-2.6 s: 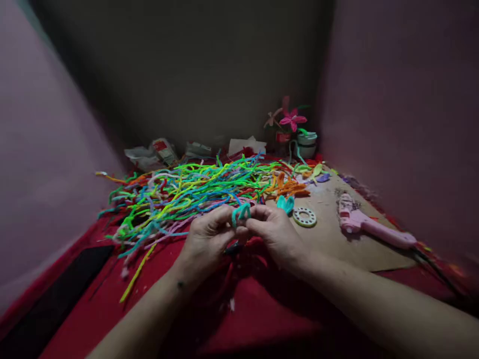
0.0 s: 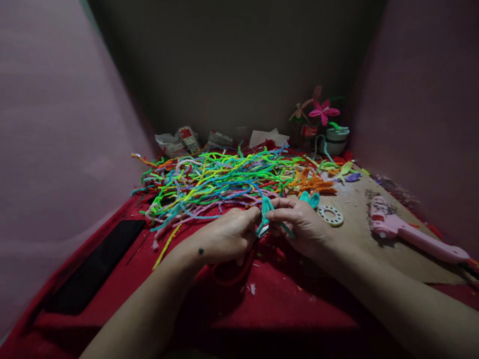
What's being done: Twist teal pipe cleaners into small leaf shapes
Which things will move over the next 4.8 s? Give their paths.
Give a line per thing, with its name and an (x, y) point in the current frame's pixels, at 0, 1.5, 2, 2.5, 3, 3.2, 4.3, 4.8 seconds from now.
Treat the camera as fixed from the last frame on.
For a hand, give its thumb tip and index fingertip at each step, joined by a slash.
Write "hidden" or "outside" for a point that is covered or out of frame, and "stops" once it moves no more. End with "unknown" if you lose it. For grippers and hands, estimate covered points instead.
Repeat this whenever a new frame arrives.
teal pipe cleaner leaf: (266, 210) (262, 201) (270, 198) (267, 200) (266, 200) (264, 198) (264, 193) (267, 196)
left hand: (248, 241)/(270, 232) (261, 209)/(259, 203) (264, 212)/(267, 211) (260, 214)/(265, 211) (255, 207)/(259, 205) (250, 204)/(254, 203) (255, 205)/(256, 202) (261, 210)/(264, 209)
right hand: (266, 219)/(270, 214) (266, 213)/(266, 223) (274, 200)/(284, 201) (271, 205)/(275, 202) (266, 210)/(266, 210) (262, 221)/(270, 221) (267, 209)/(263, 213) (271, 203)/(269, 200)

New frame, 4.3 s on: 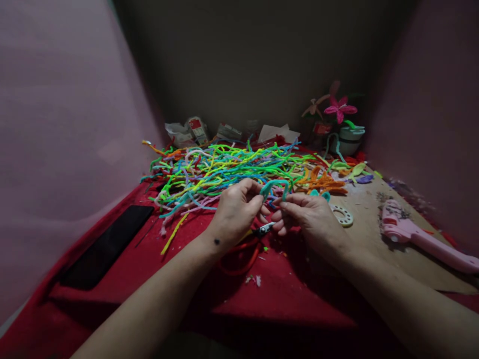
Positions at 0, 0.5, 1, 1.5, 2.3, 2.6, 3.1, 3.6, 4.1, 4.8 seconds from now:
teal pipe cleaner leaf: (275, 187) (279, 190) (281, 194) (283, 196) (284, 204) (285, 205) (282, 203) (277, 196) stops
left hand: (266, 198)/(267, 196) (272, 204)/(275, 203) (273, 207)/(277, 206) (269, 204)/(275, 204) (277, 212)/(277, 202) (260, 222)/(269, 230) (284, 214)/(281, 218) (275, 206)/(278, 207) (274, 208)/(275, 203) (280, 201)/(279, 204)
right hand: (277, 204)/(273, 207) (284, 197)/(281, 194) (287, 204)/(282, 204) (277, 205)/(274, 200) (288, 190)/(288, 198) (290, 189)/(292, 198) (286, 193)/(282, 199) (281, 200)/(280, 204) (280, 203)/(275, 210) (274, 211)/(273, 222)

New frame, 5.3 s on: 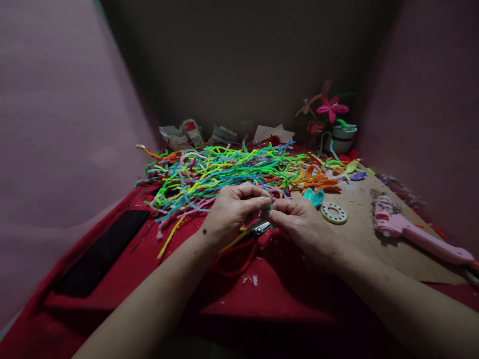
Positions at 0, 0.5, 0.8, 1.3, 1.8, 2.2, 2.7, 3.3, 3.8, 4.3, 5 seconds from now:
teal pipe cleaner leaf: (269, 205) (259, 189) (266, 201) (260, 201) (256, 203) (264, 202) stops
left hand: (273, 201)/(272, 203) (254, 203)/(252, 207) (257, 211)/(259, 214) (257, 203)/(257, 209) (258, 206)/(257, 209) (260, 208)/(261, 215) (262, 208)/(264, 216) (261, 205)/(261, 213) (257, 206)/(258, 212) (259, 210)/(262, 208) (257, 208)/(255, 213)
right hand: (265, 214)/(274, 226) (256, 193)/(260, 206) (259, 205)/(266, 218) (260, 205)/(261, 219) (257, 208)/(259, 213) (267, 209)/(266, 217) (267, 209)/(265, 217) (267, 209)/(263, 222) (263, 210)/(269, 222) (259, 207)/(269, 218) (258, 208)/(255, 216)

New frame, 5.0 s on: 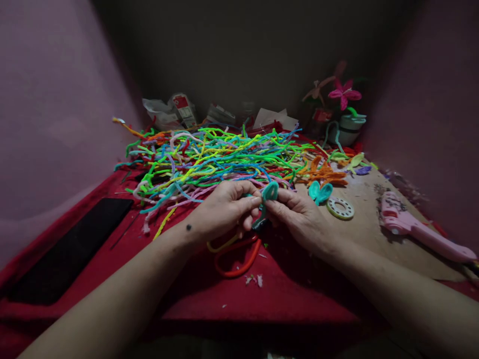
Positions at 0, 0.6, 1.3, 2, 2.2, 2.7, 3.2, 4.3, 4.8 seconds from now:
teal pipe cleaner leaf: (269, 194) (279, 196) (269, 194) (269, 205) (266, 202) (277, 193) (285, 181) (274, 188) (273, 188)
left hand: (265, 201)/(262, 207) (276, 200)/(279, 202) (273, 193)/(267, 200) (273, 210)/(273, 211) (273, 205)/(268, 211) (270, 202)/(263, 211) (286, 210)/(280, 216) (273, 192)/(267, 198) (276, 196)/(267, 210)
right hand: (266, 202)/(261, 210) (274, 200)/(272, 208) (268, 202)/(270, 213) (261, 225)/(265, 227) (261, 218)/(260, 224) (269, 200)/(275, 210) (277, 187)/(283, 194) (277, 190)/(285, 202) (278, 188)/(278, 189)

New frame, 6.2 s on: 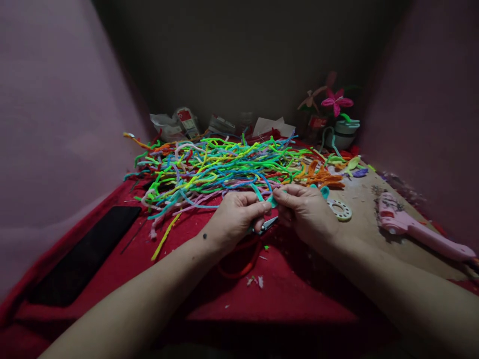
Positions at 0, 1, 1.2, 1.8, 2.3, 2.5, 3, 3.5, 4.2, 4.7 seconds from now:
teal pipe cleaner leaf: (269, 201) (271, 196) (274, 196) (271, 200) (274, 201) (275, 197) (273, 197) (278, 198) (267, 169) (314, 184)
left hand: (275, 205)/(262, 224) (268, 206)/(265, 202) (264, 209)/(267, 208) (267, 209)/(261, 218) (267, 223)/(264, 226) (264, 209)/(261, 216) (266, 211)/(270, 229) (265, 212)/(262, 227) (256, 192)/(256, 204) (302, 197)/(300, 202)
right hand: (273, 189)/(277, 203) (267, 204)/(271, 214) (267, 201)/(276, 214) (269, 205)/(268, 213) (267, 212)/(282, 218) (268, 206)/(283, 213) (266, 205)/(270, 216) (269, 204)/(270, 211) (266, 208)/(266, 231) (248, 277)/(273, 276)

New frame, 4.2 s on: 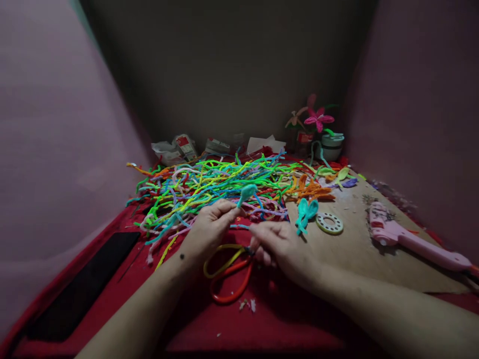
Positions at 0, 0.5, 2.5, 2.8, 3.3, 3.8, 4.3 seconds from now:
teal pipe cleaner leaf: (246, 194) (298, 201) (276, 215) (276, 215) (276, 215) hidden hidden
long teal pipe cleaner: hidden hidden hidden (145, 174) (169, 184) (175, 164) (243, 185)
left hand: (245, 212)/(246, 223) (293, 213)/(292, 218) (141, 188)/(143, 188) (138, 176)/(146, 172) (164, 182)/(174, 176) (203, 196)/(201, 200) (223, 193)/(233, 192)
right hand: (253, 228)/(256, 251) (237, 301)/(264, 299) (241, 289)/(259, 303) (237, 282)/(256, 297) unknown

